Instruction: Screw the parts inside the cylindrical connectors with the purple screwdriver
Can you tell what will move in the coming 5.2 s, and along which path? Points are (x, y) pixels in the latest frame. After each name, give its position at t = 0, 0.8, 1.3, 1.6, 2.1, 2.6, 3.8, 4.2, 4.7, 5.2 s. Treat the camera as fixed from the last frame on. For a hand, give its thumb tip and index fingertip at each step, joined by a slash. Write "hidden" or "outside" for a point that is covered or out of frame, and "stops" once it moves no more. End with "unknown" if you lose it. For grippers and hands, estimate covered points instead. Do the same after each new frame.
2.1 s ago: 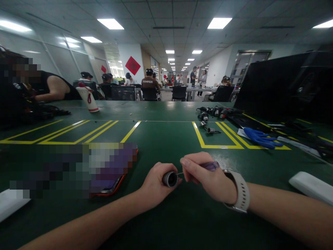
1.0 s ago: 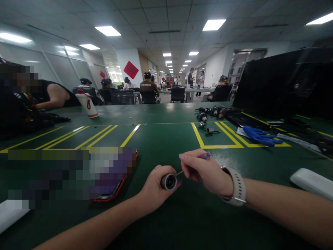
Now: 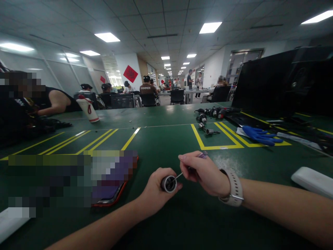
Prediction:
purple screwdriver: (195, 162) (200, 170) (199, 166) (198, 166) (200, 173) (195, 208) (201, 182) (199, 179) (200, 173) (197, 184)
cylindrical metal connector: (169, 183) (168, 184) (168, 182) (167, 181) (166, 181) (164, 180) (164, 180) (165, 183) (165, 180) (163, 180)
left hand: (181, 186)/(176, 186) (182, 188)/(177, 186) (183, 187)/(176, 187) (181, 185)/(175, 181) (181, 185)/(175, 180) (177, 182)/(170, 182) (180, 181)/(171, 184) (180, 184)/(175, 187) (180, 182)/(174, 181) (180, 184)/(174, 180)
right hand: (178, 156)/(187, 176) (180, 163)/(189, 187) (182, 156)/(188, 180) (181, 156)/(186, 179) (180, 166)/(190, 189) (178, 211)/(186, 209) (184, 176)/(190, 196) (180, 170)/(191, 194) (182, 165)/(193, 189) (182, 187)/(179, 194)

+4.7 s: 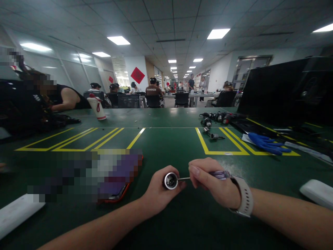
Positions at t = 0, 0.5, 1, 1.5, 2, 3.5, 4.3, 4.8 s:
purple screwdriver: (208, 176) (204, 187) (215, 174) (185, 195) (198, 149) hidden (186, 148) (181, 166)
cylindrical metal connector: (171, 181) (169, 180) (168, 178) (174, 188) (190, 152) (222, 143) stops
cylindrical metal connector: (206, 130) (206, 130) (206, 130) (206, 130) (206, 130) (206, 128) (168, 152) (161, 169)
left hand: (186, 184)/(180, 183) (185, 186)/(179, 181) (184, 181)/(178, 179) (188, 200)/(184, 186) (179, 181)/(175, 154) (182, 189)/(186, 166) (177, 173)/(168, 152) (169, 173)/(173, 154)
right hand: (191, 167)/(200, 191) (190, 188)/(187, 195) (200, 175)/(203, 184) (173, 205)/(173, 197) (197, 155)/(194, 154) (205, 128)/(205, 125) (172, 155)/(180, 149) (172, 175)/(175, 170)

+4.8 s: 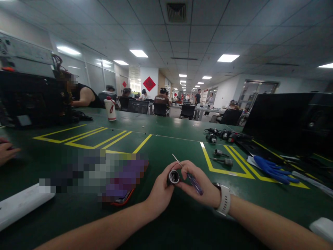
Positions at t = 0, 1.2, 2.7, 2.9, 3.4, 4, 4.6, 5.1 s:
purple screwdriver: (190, 178) (199, 189) (204, 177) (207, 181) (204, 178) (204, 176) (206, 185) (204, 180)
cylindrical metal connector: (174, 177) (176, 185) (180, 189) stops
left hand: (176, 183)/(182, 165) (184, 188)/(180, 190) (187, 191)/(182, 191) stops
right hand: (180, 185)/(184, 181) (190, 187)/(188, 192) (194, 179)/(192, 182) (196, 183)/(194, 186) (194, 177)/(192, 180) (194, 176)/(192, 179) (196, 186)/(195, 192) (195, 182)/(192, 186)

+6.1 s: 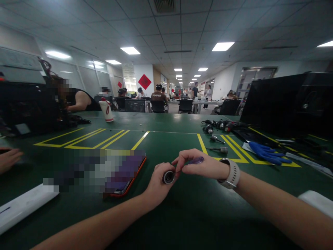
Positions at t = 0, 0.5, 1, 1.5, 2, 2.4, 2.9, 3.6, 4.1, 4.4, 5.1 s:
purple screwdriver: (190, 163) (191, 161) (190, 176) (188, 178) (186, 190) (186, 189) (188, 190) (192, 169) (193, 174) stops
cylindrical metal connector: (169, 177) (168, 176) (167, 174) (166, 174) (164, 171) (165, 172) (164, 171) (167, 176) stops
left hand: (178, 176)/(177, 177) (179, 178)/(176, 178) (178, 177)/(175, 176) (177, 175)/(173, 177) (175, 175)/(171, 174) (174, 175)/(171, 175) (177, 175)/(171, 173) (181, 176)/(175, 177) stops
right hand: (182, 171)/(182, 172) (183, 166)/(183, 170) (184, 179)/(183, 183) (183, 181)/(180, 184) (181, 193)/(180, 193) (181, 191)/(180, 192) (182, 192)/(181, 193) (183, 172)/(181, 178) (184, 175)/(184, 182) (185, 174)/(186, 181) (183, 174)/(181, 181)

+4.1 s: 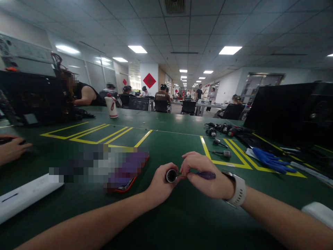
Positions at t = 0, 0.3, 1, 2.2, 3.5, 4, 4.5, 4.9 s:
purple screwdriver: (199, 175) (199, 175) (199, 173) (196, 180) (217, 179) (232, 220) (216, 223) (211, 243)
cylindrical metal connector: (171, 176) (171, 176) (172, 176) (172, 174) (188, 206) (168, 204) (175, 200) (174, 197)
left hand: (183, 178)/(179, 178) (182, 178)/(178, 178) (182, 178)/(179, 178) (173, 173)/(179, 176) (208, 225)/(200, 203) (183, 221)/(185, 201) (177, 216)/(184, 187) (180, 209)/(183, 185)
right hand: (190, 176)/(189, 183) (191, 175)/(191, 182) (189, 174)/(187, 181) (189, 181)/(187, 185) (202, 186)/(205, 195) (213, 213)/(207, 225) (205, 221)/(196, 227) (204, 234)/(196, 244)

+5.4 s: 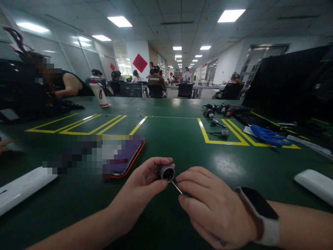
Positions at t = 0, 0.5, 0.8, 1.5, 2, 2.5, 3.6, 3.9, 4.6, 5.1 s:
purple screwdriver: (200, 217) (201, 183) (201, 173) (197, 195) (192, 198) (192, 198) (192, 202) (192, 204) (193, 157) (191, 159)
cylindrical metal connector: (167, 173) (166, 174) (165, 172) (166, 173) (165, 174) (164, 175) (164, 176) (164, 177) (171, 145) (180, 133)
left hand: (170, 182)/(171, 163) (167, 177)/(168, 162) (167, 174)/(168, 162) (166, 177)/(169, 166) (164, 177)/(171, 167) (165, 174)/(171, 166) (166, 175)/(172, 167) (166, 175)/(173, 168) (170, 148)/(173, 139) (182, 128)/(181, 126)
right hand: (190, 215)/(180, 213) (189, 184)/(181, 186) (189, 174)/(184, 176) (188, 194)/(178, 195) (186, 197)/(176, 198) (187, 196)/(174, 196) (187, 200)/(174, 201) (186, 201)/(174, 203) (189, 161)/(183, 160) (191, 161)/(184, 159)

